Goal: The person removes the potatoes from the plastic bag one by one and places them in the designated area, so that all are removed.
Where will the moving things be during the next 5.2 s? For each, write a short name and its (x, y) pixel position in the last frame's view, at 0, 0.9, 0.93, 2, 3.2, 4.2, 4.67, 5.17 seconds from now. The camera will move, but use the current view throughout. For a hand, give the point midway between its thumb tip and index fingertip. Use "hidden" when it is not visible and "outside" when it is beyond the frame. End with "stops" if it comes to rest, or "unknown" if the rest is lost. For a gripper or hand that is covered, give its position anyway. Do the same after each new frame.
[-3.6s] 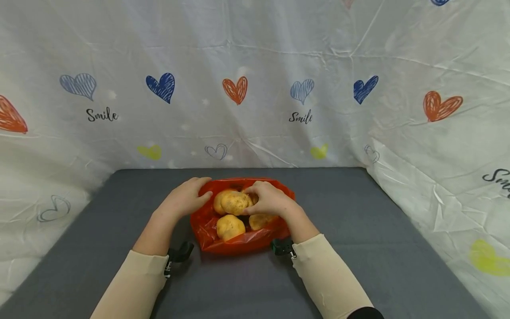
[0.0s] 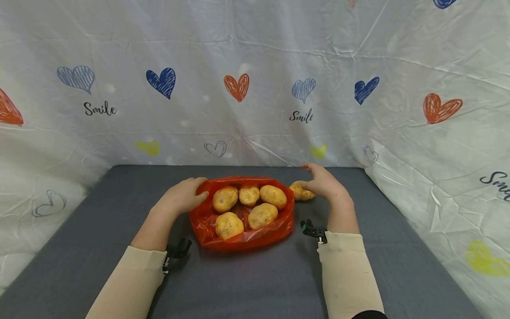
yellow potato: (273, 197) (272, 196) (272, 196) (273, 193) (293, 177) (318, 175) (330, 180) (331, 187)
right hand: (299, 175) (275, 194) (275, 195) (275, 192) (298, 174) (327, 170) (340, 173) (341, 181)

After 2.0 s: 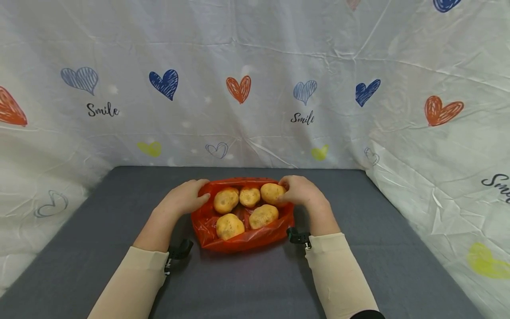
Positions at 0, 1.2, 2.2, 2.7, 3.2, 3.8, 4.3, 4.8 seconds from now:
yellow potato: (274, 194) (294, 178) (320, 176) (331, 181) (332, 188) (331, 193) stops
right hand: (276, 193) (300, 175) (328, 172) (341, 175) (342, 183) (342, 190) (343, 189) (341, 170)

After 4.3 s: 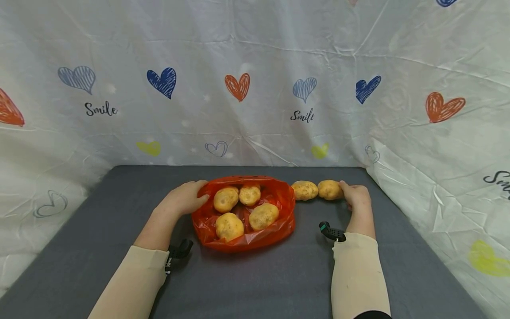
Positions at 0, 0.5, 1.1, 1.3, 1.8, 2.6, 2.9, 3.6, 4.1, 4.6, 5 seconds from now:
yellow potato: (264, 216) (264, 216) (264, 216) (264, 216) (264, 216) (260, 216) (259, 213) (286, 208) (298, 196) (314, 200) (310, 205)
right hand: (343, 187) (341, 168) (293, 176) (279, 191) (269, 210) (265, 209) (263, 207) (291, 206) (305, 194) (321, 198) (318, 204)

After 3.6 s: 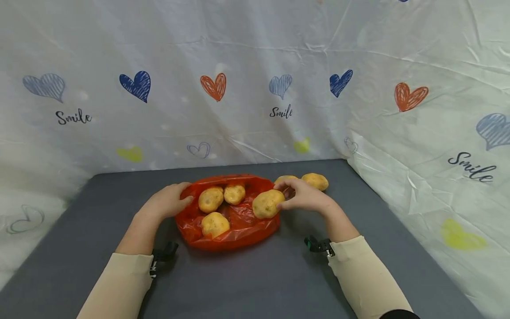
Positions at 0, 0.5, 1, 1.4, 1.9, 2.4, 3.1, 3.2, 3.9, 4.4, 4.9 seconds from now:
yellow potato: (269, 204) (279, 191) (295, 195) (292, 200) (290, 201) stops
right hand: (273, 201) (286, 189) (302, 192) (300, 198) (297, 199) (297, 198) (280, 189) (273, 190) (227, 220) (221, 234) (224, 230)

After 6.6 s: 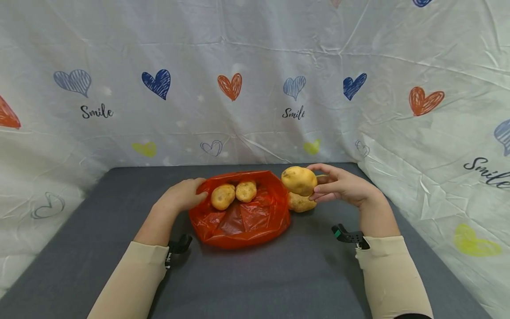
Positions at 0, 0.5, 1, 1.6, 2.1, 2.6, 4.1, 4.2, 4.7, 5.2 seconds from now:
yellow potato: (299, 181) (312, 176) (322, 182) (334, 194) stops
right hand: (308, 181) (320, 175) (331, 179) (340, 191) (338, 195) (337, 195) (280, 187) (273, 189) (246, 194) (242, 197)

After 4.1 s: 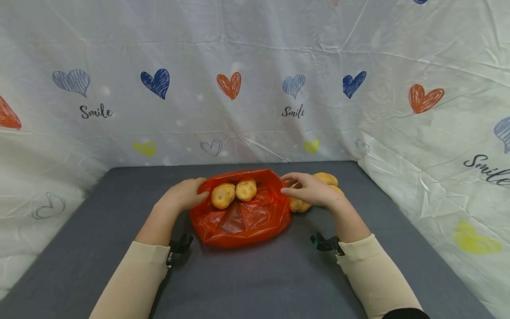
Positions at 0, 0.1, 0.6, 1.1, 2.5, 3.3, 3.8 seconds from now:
yellow potato: (246, 190) (246, 190) (246, 190) (245, 189) (246, 189) (266, 191) (288, 187)
right hand: (279, 186) (273, 188) (246, 193) (242, 197) (246, 194) (264, 188) (288, 191)

